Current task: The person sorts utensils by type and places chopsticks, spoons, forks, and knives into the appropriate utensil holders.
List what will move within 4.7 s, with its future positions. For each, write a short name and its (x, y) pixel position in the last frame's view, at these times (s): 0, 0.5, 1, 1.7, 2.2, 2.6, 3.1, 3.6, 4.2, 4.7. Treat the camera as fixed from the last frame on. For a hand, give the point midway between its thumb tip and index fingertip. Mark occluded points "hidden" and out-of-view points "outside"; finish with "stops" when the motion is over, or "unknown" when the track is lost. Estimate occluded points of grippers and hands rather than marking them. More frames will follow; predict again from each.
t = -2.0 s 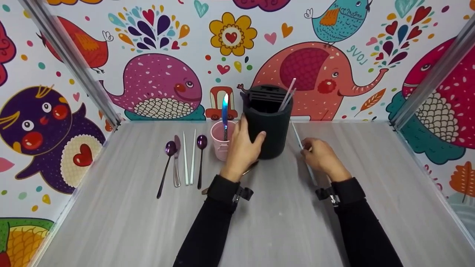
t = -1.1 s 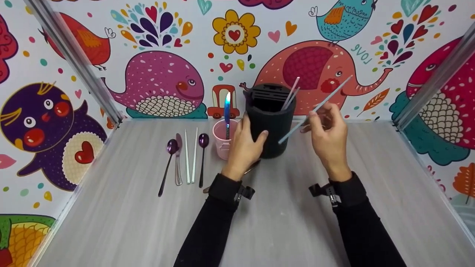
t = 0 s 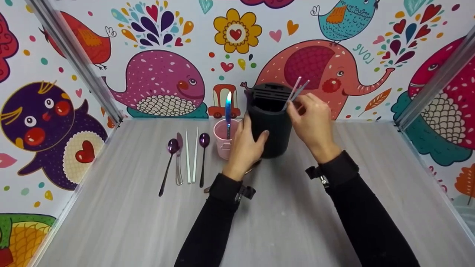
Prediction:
light blue chopstick: (293, 97) (290, 100) (271, 106) stops
gold table knife: (232, 177) (232, 177) (232, 177) (232, 177) (232, 177) (232, 177) (232, 177) (235, 177) (238, 178) (254, 174)
right hand: (289, 106) (286, 112) (294, 120) (288, 127) (283, 129) (282, 128) (284, 130) (284, 129) (285, 130) (286, 140)

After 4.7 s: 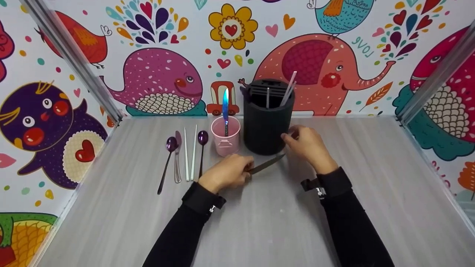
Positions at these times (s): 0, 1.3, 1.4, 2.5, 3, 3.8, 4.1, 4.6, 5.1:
gold table knife: (252, 171) (219, 121) (220, 119) (223, 119) stops
left hand: (249, 176) (220, 125) (221, 128) (217, 133) (213, 131) (196, 146) (192, 155) (191, 156) (196, 160)
right hand: (284, 137) (245, 152) (242, 149) (243, 149) (258, 138) (274, 133) (279, 131) (282, 132) (286, 131)

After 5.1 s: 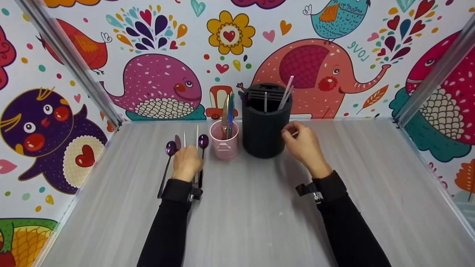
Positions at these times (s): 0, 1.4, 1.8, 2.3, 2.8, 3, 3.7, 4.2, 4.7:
pale green chopstick: (197, 154) (225, 105) (253, 107) (260, 106) (267, 103) (272, 103) (269, 99) hidden hidden
left hand: (196, 164) (236, 117) (261, 112) (265, 113) (270, 112) (271, 114) (271, 126) (244, 127) (198, 144)

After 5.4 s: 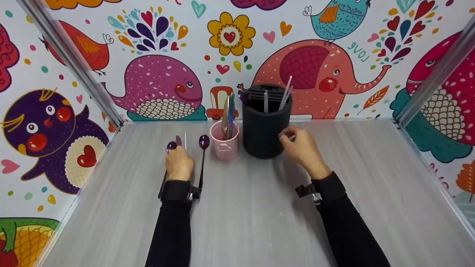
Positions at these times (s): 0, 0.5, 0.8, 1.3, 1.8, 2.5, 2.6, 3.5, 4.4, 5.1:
pale green chopstick: (186, 157) (193, 149) (193, 138) (195, 116) (212, 105) (265, 102) (267, 103) (265, 100) (264, 95) (264, 95)
left hand: (184, 160) (191, 161) (194, 149) (199, 127) (225, 119) (268, 109) (269, 110) (271, 118) (251, 132) (202, 153)

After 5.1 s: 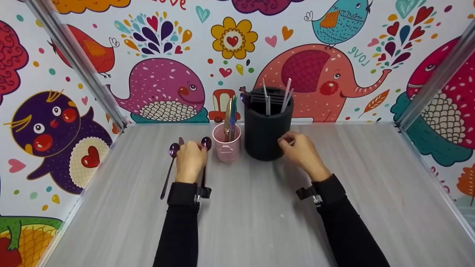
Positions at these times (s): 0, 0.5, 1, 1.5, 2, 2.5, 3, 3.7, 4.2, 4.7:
long purple spoon: (205, 162) (205, 162) (204, 162) (205, 148) (200, 130) (207, 117) (237, 101) (246, 104) (248, 105) (247, 101)
left hand: (204, 154) (201, 163) (202, 164) (204, 153) (199, 133) (208, 120) (242, 107) (252, 106) (252, 109) (249, 114)

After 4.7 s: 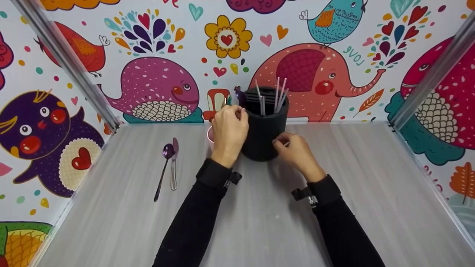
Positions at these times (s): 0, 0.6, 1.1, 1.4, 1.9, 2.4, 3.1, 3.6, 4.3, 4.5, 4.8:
silver table knife: (174, 164) (174, 164) (174, 164) (174, 164) (171, 165) (176, 164) (179, 164) (180, 164) (189, 162) (190, 161) (192, 148)
left hand: (244, 114) (224, 129) (186, 141) (178, 155) (172, 165) (176, 167) (178, 170) (181, 170) (189, 168) (189, 166) (191, 152)

